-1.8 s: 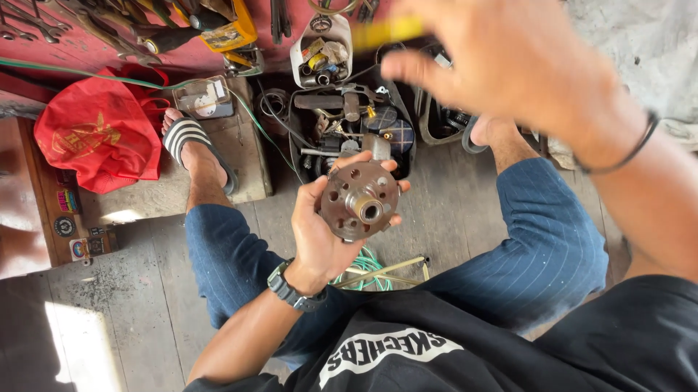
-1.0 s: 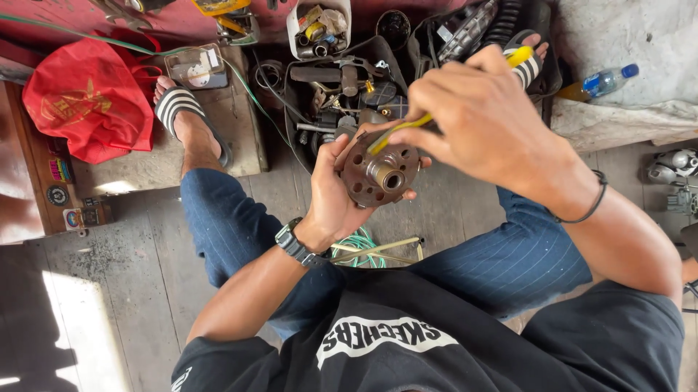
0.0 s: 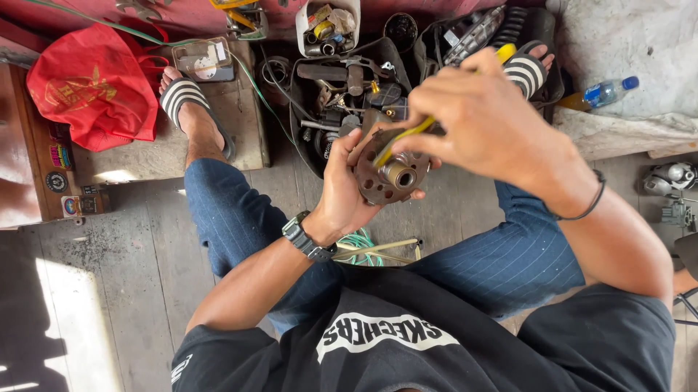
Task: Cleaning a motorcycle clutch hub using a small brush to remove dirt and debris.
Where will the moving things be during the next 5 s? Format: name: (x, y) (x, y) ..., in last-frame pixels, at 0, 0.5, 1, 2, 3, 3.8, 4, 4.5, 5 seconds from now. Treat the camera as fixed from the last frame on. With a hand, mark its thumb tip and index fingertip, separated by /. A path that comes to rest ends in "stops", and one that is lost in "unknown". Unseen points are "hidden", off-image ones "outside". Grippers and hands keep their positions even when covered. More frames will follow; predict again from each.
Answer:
small yellow brush: (444, 108) (449, 108) (432, 123) (427, 128) (431, 126) (442, 113) (427, 128) (454, 98) (441, 113)
right hand: (395, 157)/(423, 126) (391, 155)/(421, 128) (385, 170)/(411, 139) (378, 173)/(405, 144) (384, 173)/(410, 142) (391, 162)/(418, 130) (384, 174)/(408, 141) (403, 144)/(435, 116) (388, 165)/(414, 131)

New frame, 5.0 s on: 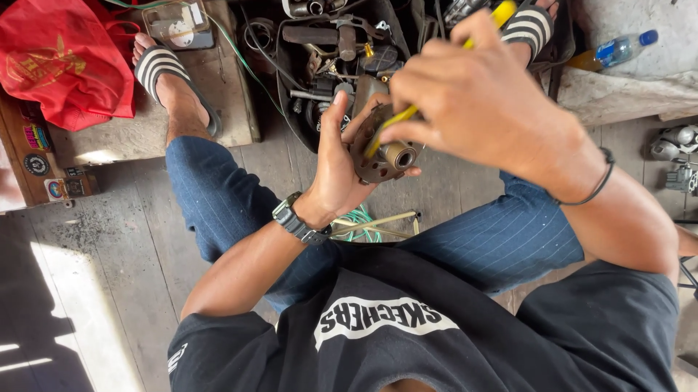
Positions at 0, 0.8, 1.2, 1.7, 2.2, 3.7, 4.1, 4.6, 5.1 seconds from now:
small yellow brush: (440, 82) (448, 66) (447, 75) (446, 71) (443, 83) (448, 76) (460, 65) (434, 93) (455, 68)
left hand: (344, 92)/(405, 111) (341, 92)/(407, 110) (346, 93)/(406, 104) (352, 97)/(414, 108) (356, 98)/(409, 116) (354, 97)/(417, 111) (349, 94)/(422, 103) (352, 95)/(408, 115) (348, 93)/(417, 101)
right hand: (380, 142)/(409, 103) (394, 111)/(431, 74) (383, 130)/(416, 95) (395, 125)/(423, 89) (386, 140)/(416, 105) (391, 134)/(425, 93) (403, 116)/(438, 83) (380, 148)/(411, 112) (398, 119)/(435, 85)

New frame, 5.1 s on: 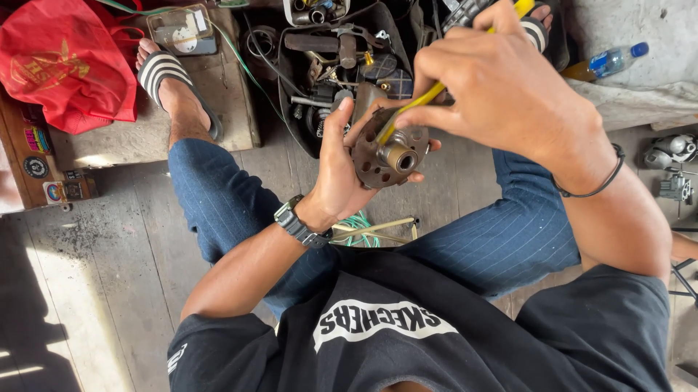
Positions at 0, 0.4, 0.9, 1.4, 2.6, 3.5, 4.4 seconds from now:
small yellow brush: (455, 74) (457, 75) (436, 93) (454, 73) (448, 82) (446, 84) (456, 78)
right hand: (399, 124)/(435, 91) (398, 126)/(439, 89) (384, 143)/(416, 111) (401, 123)/(433, 87) (391, 139)/(430, 98) (393, 140)/(427, 96) (396, 132)/(433, 97)

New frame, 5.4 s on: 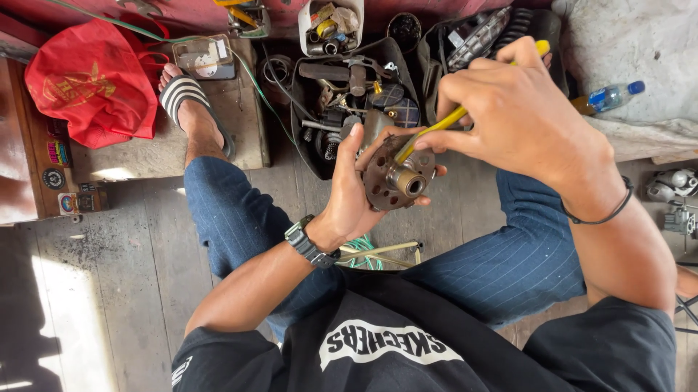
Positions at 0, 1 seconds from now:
small yellow brush: (471, 102) (460, 113)
right hand: (417, 149)/(455, 119) (409, 158)/(441, 127)

